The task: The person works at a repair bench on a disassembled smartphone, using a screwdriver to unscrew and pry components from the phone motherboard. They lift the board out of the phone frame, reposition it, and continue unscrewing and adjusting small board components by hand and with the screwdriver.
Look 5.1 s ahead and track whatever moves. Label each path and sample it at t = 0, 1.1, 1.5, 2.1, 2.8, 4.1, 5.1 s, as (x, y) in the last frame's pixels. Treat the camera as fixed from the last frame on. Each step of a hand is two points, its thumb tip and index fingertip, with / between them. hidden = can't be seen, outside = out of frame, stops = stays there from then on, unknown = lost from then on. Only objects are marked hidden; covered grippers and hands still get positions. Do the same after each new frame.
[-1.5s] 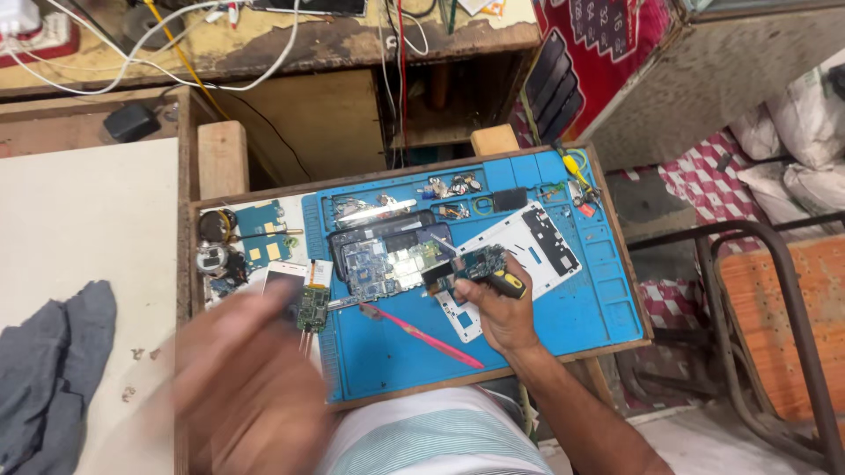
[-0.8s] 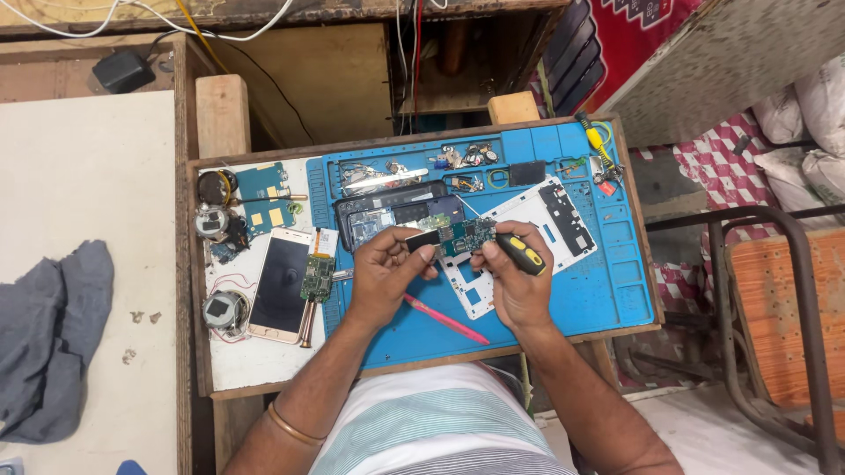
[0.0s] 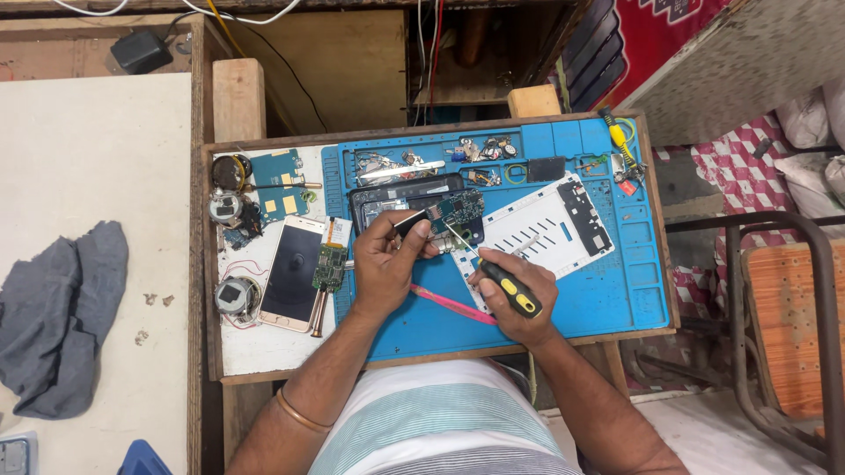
green phone motherboard: (446, 215) (444, 214) (439, 213) (446, 227) (457, 240) (457, 241) (456, 233)
black and yellow screwdriver: (494, 273) (494, 267) (513, 258) (532, 238) (504, 241) (505, 241) (502, 247)
left hand: (424, 228)/(425, 220) (419, 224)/(421, 220) (411, 221)/(415, 217) (426, 228)/(429, 220) (440, 242)/(444, 223) (444, 257)/(444, 216) (436, 240)/(432, 208)
right hand: (484, 280)/(484, 250) (485, 272)/(486, 246) (503, 262)/(503, 235) (512, 253)/(528, 221) (474, 269)/(495, 221) (477, 269)/(494, 219) (468, 266)/(492, 226)

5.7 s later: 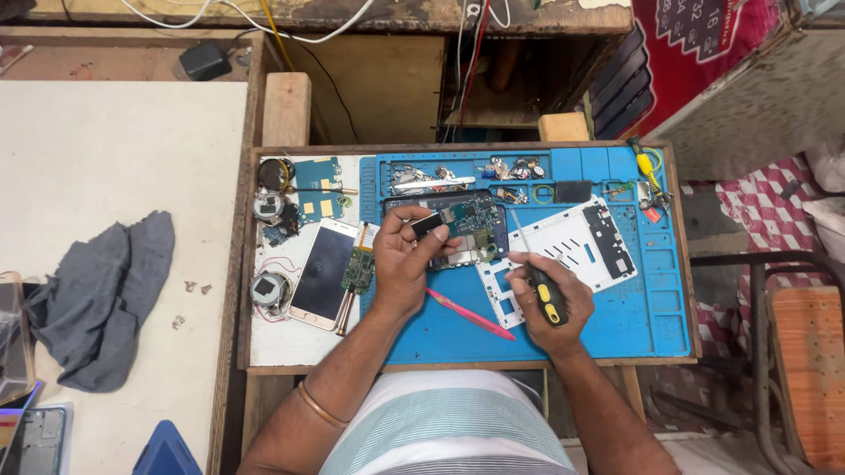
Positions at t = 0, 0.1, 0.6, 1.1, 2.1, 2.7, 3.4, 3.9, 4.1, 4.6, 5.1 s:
green phone motherboard: (462, 222) (460, 220) (494, 256) (504, 247) (505, 245) (497, 244) (487, 255) (485, 254) (486, 253) (472, 248) (470, 252)
black and yellow screwdriver: (539, 280) (536, 287) (551, 262) (561, 257) (563, 257) (553, 265) (545, 267) (544, 278) (544, 283) (549, 276) (534, 291)
left hand: (443, 230)/(430, 210) (444, 230)/(429, 207) (478, 272)/(478, 242) (474, 266)/(469, 221) (467, 260)/(467, 220) (456, 243)/(461, 215) (462, 259)/(458, 220) (460, 251)/(464, 214) (457, 246)/(461, 214) (442, 234)/(446, 225) (443, 237)/(445, 224)
right hand: (517, 281)/(532, 255) (515, 285)/(529, 261) (525, 266)/(544, 240) (533, 257)/(554, 235) (534, 254)/(552, 235) (523, 262)/(538, 243) (521, 269)/(531, 252) (513, 275)/(528, 261) (510, 277)/(527, 263) (529, 280)/(535, 253) (519, 289)/(517, 271)

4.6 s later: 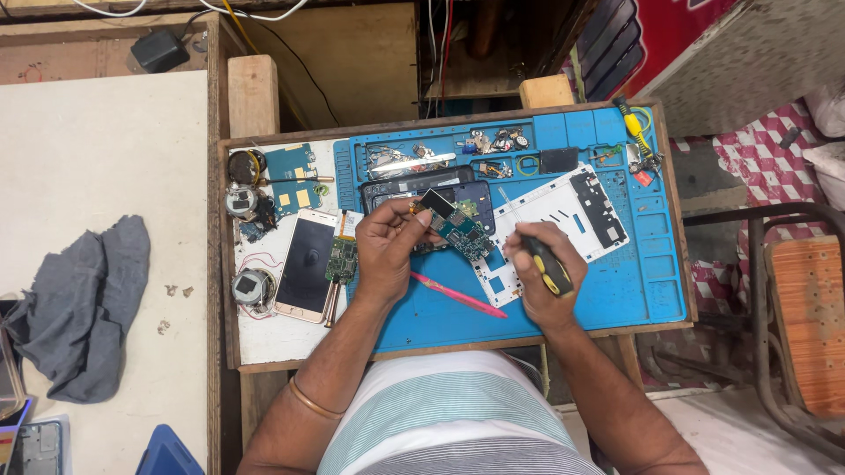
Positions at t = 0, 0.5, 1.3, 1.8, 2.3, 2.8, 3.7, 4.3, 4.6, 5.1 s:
green phone motherboard: (457, 227) (455, 232) (455, 222) (456, 215) (454, 217) (441, 213) (462, 224) (463, 241) stops
black and yellow screwdriver: (536, 251) (522, 267) (536, 255) (512, 269) (513, 269) (517, 266) (528, 262) (500, 278) (505, 269) (503, 271)
left hand: (424, 216)/(428, 205) (426, 218)/(427, 205) (423, 215)/(422, 204) (421, 211)/(417, 205) (421, 214)/(417, 206) (409, 207)/(403, 200) (427, 214)/(422, 204) (437, 224)/(436, 201) (438, 226)/(434, 210) (432, 221)/(428, 211)
right hand: (516, 256)/(521, 228) (507, 266)/(504, 247) (514, 255)/(515, 235) (492, 267)/(495, 247) (495, 267)/(496, 248) (499, 261)/(501, 244) (485, 262)/(514, 230) (457, 287)/(483, 243) (470, 267)/(486, 234) (470, 275)/(477, 242)

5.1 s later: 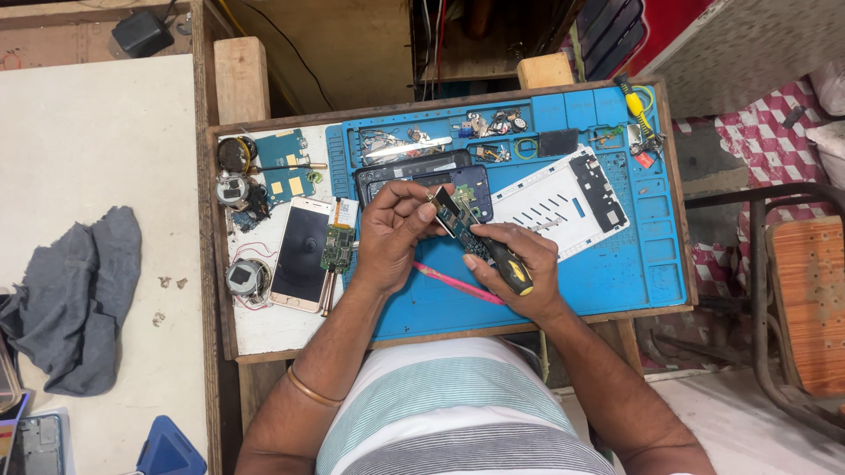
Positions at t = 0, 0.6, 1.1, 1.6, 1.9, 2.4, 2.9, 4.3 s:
green phone motherboard: (461, 226) (462, 223) (464, 226) (459, 226) (460, 226) (459, 221) (461, 206) (488, 214)
black and yellow screwdriver: (502, 256) (498, 266) (497, 268) (492, 272) (492, 267) (491, 267) (517, 237) (548, 234)
left hand: (429, 206)/(425, 196) (427, 204)/(431, 189) (430, 202)/(433, 193) (432, 204)/(433, 196) (441, 207)/(436, 206) (442, 204)/(437, 211) (427, 193)/(428, 197) (460, 224)/(459, 219)
right hand: (469, 261)/(475, 228) (461, 260)/(474, 225) (459, 263)/(473, 229) (456, 268)/(468, 232) (456, 266)/(469, 230) (459, 258)/(471, 225) (489, 240)/(495, 216) (517, 225)/(517, 214)

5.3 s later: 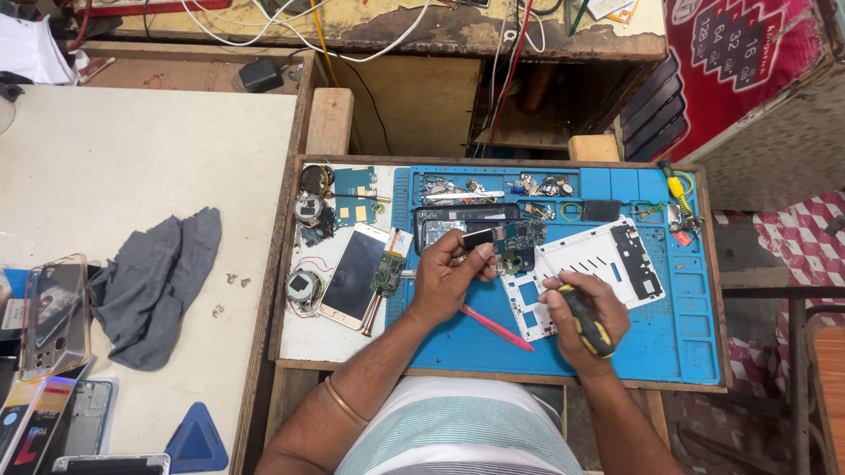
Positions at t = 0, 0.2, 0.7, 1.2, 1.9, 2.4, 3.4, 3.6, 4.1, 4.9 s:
black and yellow screwdriver: (572, 300) (564, 300) (564, 298) (562, 293) (548, 298) (541, 299) stops
right hand: (553, 293)/(564, 273) (541, 293)/(549, 276) (545, 291)/(560, 280) (541, 297)/(558, 272) (535, 299)/(546, 277) stops

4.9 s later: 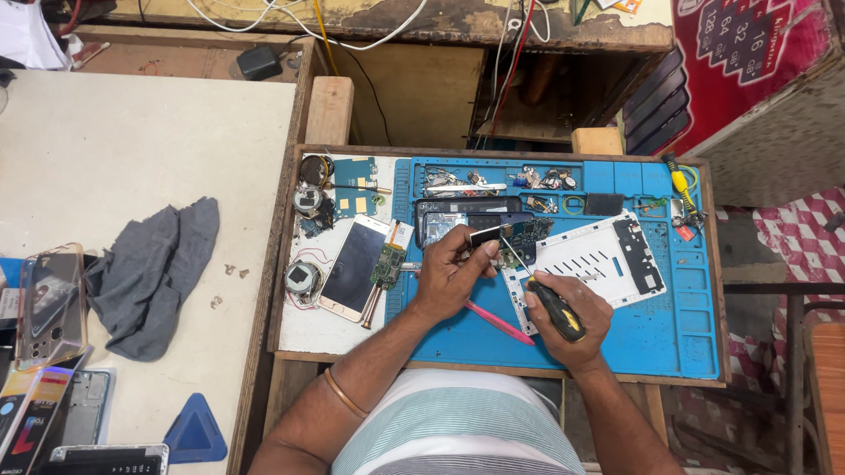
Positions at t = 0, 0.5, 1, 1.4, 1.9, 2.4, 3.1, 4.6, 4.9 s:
black and yellow screwdriver: (541, 292) (537, 297) (540, 296) (541, 294) (538, 294) (546, 295) (560, 287) (539, 304) (548, 294)
left hand: (490, 248)/(492, 250) (486, 245)/(488, 246) (487, 245)/(491, 245) (488, 245)/(490, 247) (490, 247)/(493, 248) (480, 239)/(484, 241) stops
right hand: (531, 293)/(541, 274) (528, 296)/(537, 278) (528, 296)/(539, 276) (529, 295)/(540, 277) (526, 296)/(536, 277) (533, 294)/(544, 276) (546, 287)/(558, 269) (530, 300)/(539, 284) (537, 292)/(548, 274)

